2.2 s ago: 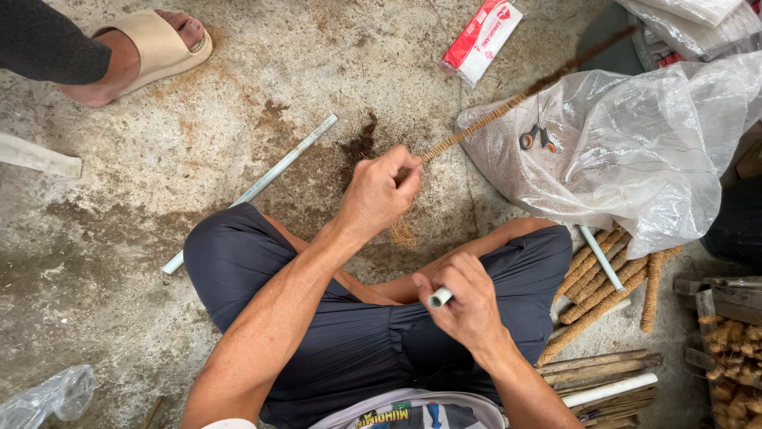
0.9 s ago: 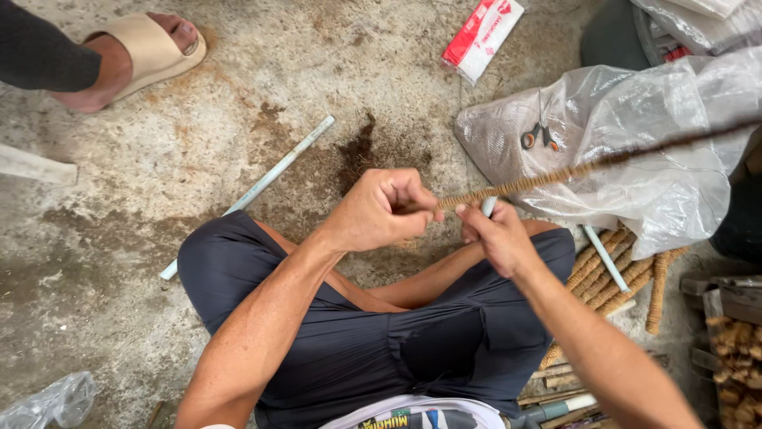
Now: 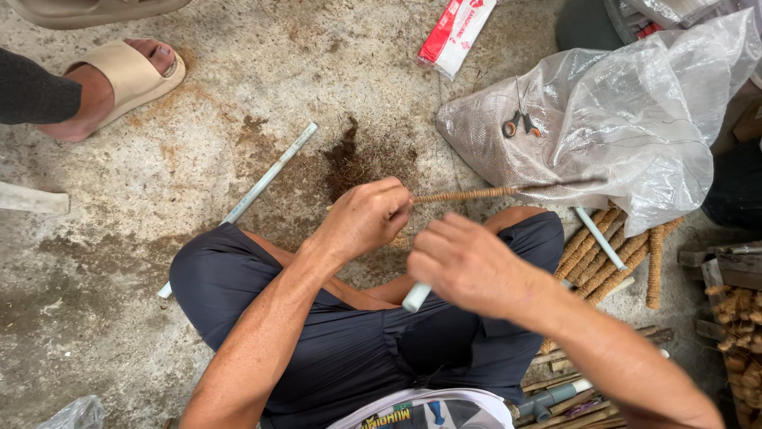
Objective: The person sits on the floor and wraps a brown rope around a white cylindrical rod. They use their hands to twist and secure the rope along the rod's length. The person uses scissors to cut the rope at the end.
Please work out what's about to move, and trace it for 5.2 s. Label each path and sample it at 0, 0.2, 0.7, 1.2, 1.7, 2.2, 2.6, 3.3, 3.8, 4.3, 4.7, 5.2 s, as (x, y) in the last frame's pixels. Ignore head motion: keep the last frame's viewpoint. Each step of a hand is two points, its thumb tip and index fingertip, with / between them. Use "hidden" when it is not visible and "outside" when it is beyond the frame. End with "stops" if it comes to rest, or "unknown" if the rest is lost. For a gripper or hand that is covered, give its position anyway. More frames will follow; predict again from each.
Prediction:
thin stick wrapped in brown fiber: (488, 193) (503, 259) (518, 217) (473, 115) (455, 107) (481, 180) (498, 270) (504, 132) (470, 104) (488, 148) (494, 272) (516, 271)
short pale plastic pipe: (424, 287) (446, 224) (470, 205) (438, 271) (422, 290) (408, 290) (470, 160) (482, 222) (473, 250) (426, 299) (468, 224) (471, 206)
left hand: (405, 214)/(401, 217) (403, 241)/(400, 245) (415, 234)/(412, 231) (392, 181)/(386, 172) (384, 172)/(381, 171) (394, 190)/(392, 200) (404, 235)/(397, 236) (414, 196)/(413, 188) (403, 182)/(398, 176) (404, 187)/(399, 189) (405, 241)/(400, 243) (411, 245)/(409, 243)
right hand: (423, 273)/(433, 271) (428, 230)/(446, 218) (441, 212)/(465, 217) (409, 267)/(431, 271) (398, 282)/(429, 286) (402, 280)/(416, 273) (457, 170)/(465, 160) (457, 220)/(477, 232) (439, 249)/(463, 263) (421, 280)/(427, 281) (441, 221)/(466, 219) (441, 210)/(465, 219)

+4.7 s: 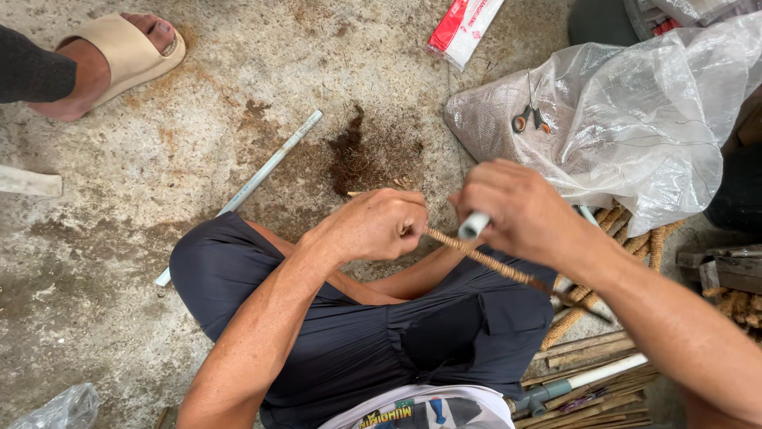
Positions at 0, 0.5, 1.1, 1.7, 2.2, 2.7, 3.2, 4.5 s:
thin stick wrapped in brown fiber: (500, 268) (525, 267) (496, 122) (529, 208) (482, 299) (521, 155) (505, 193) (515, 145)
short pale plastic pipe: (479, 219) (477, 201) (449, 249) (461, 242) (466, 200) (456, 253) (454, 268) (447, 234)
left hand: (411, 235)/(406, 237) (419, 240)/(417, 238) (404, 176)/(401, 178) (414, 209)/(407, 211) (398, 251)/(387, 249) (417, 190)/(412, 191) (421, 209)/(417, 216) (422, 194)/(420, 189)
right hand: (451, 216)/(477, 214) (447, 204)/(471, 214) (417, 247)/(442, 260) (450, 239)/(457, 229) (436, 211)/(463, 212) (424, 250)/(446, 256) (440, 260)/(453, 256) (413, 234)/(436, 243)

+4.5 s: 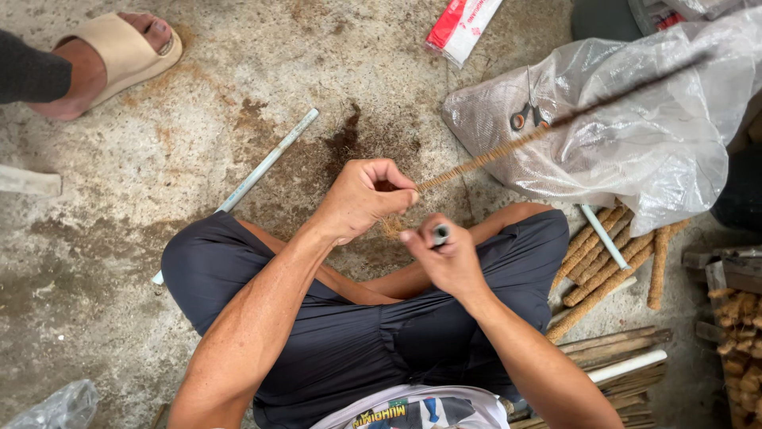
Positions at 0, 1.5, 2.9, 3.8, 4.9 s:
thin stick wrapped in brown fiber: (510, 147) (505, 266) (478, 99) (500, 303) (488, 215)
short pale plastic pipe: (441, 237) (472, 209) (408, 255) (476, 202) (416, 260)
left hand: (414, 197)/(412, 191) (409, 228)/(405, 204) (390, 164)/(377, 135) (413, 247)/(420, 215) (406, 211)/(410, 189)
right hand: (406, 236)/(429, 246) (443, 229)/(467, 230) (407, 259)/(413, 247) (445, 216)/(476, 217) (426, 262)/(423, 246)

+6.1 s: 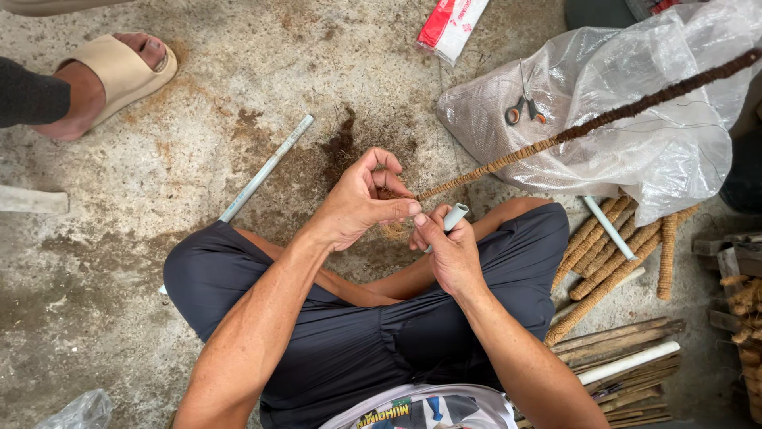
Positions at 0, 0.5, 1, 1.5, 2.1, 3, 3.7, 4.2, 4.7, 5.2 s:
thin stick wrapped in brown fiber: (518, 155) (488, 133) (488, 195) (474, 307) (497, 136) (477, 104) (471, 97) (479, 108) (478, 112) (472, 109)
short pale plastic pipe: (448, 225) (432, 244) (414, 252) (436, 233) (441, 207) (451, 181) (440, 189) stops
left hand: (413, 205)/(401, 171) (409, 191)/(401, 161) (414, 204)/(420, 175) (390, 250)/(403, 225) (398, 191)/(389, 163) (365, 168)/(371, 159) (380, 205)/(395, 193) (376, 193)/(379, 183) (373, 197)/(373, 197) (374, 205)/(379, 192)
right hand: (421, 217)/(441, 233) (405, 236)/(425, 245) (423, 252)/(424, 242) (415, 250)/(436, 248) (416, 201)/(434, 215) (419, 172)/(407, 168) (413, 186)/(397, 181) (414, 181)/(399, 177) stops

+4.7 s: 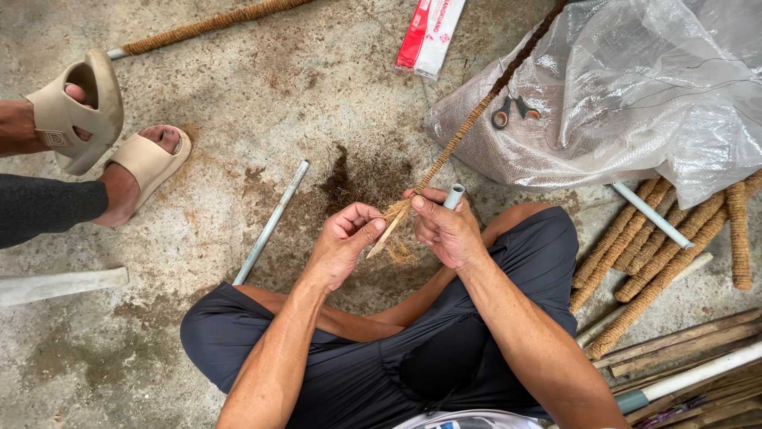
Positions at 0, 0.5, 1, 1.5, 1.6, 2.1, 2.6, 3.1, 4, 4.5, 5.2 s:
thin stick wrapped in brown fiber: (472, 118) (463, 117) (464, 118) (461, 121) (460, 121) (453, 120) (431, 126) (435, 124) (439, 120) stops
left hand: (383, 223)/(384, 222) (382, 232)/(385, 219) (382, 231)/(384, 206) (372, 233)/(381, 198) (374, 232)/(382, 216) (385, 238)/(386, 229) (386, 245)/(399, 229) (397, 247)/(397, 212) (400, 240)/(393, 232) (394, 248)/(398, 231) (398, 229)/(393, 215)

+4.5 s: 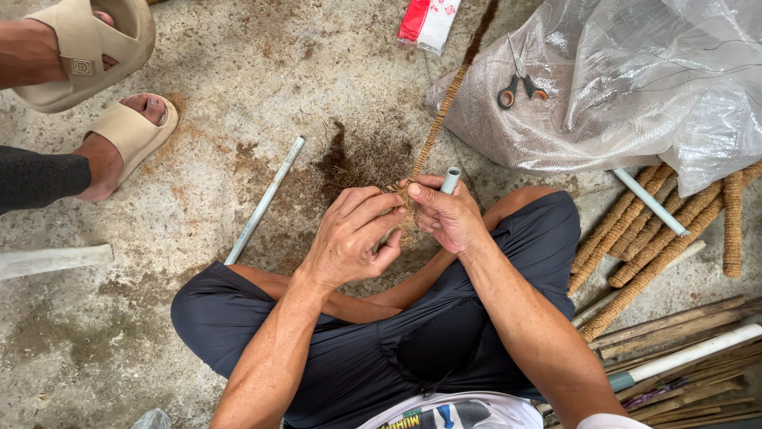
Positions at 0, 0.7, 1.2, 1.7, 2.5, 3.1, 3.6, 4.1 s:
thin stick wrapped in brown fiber: (449, 97) (450, 96) (451, 96) (443, 91) (435, 87) (451, 97) (450, 93) (460, 101)
short pale plastic pipe: (448, 185) (448, 185) (446, 188) (444, 188) (436, 205) (438, 203) (441, 197) (442, 194)
left hand: (396, 232)/(402, 214) (400, 212)/(396, 197) (398, 209)/(397, 200) (398, 204)/(398, 200) (384, 194)/(387, 191) (389, 199)/(393, 198) (400, 209)/(401, 197) (393, 205)/(400, 197)
right hand: (414, 186)/(404, 186) (415, 186)/(405, 186) (414, 188)/(410, 189) (413, 188)/(410, 188) (407, 217)/(400, 186) (402, 208)/(408, 189) (407, 198)/(409, 184) (407, 203)/(410, 190)

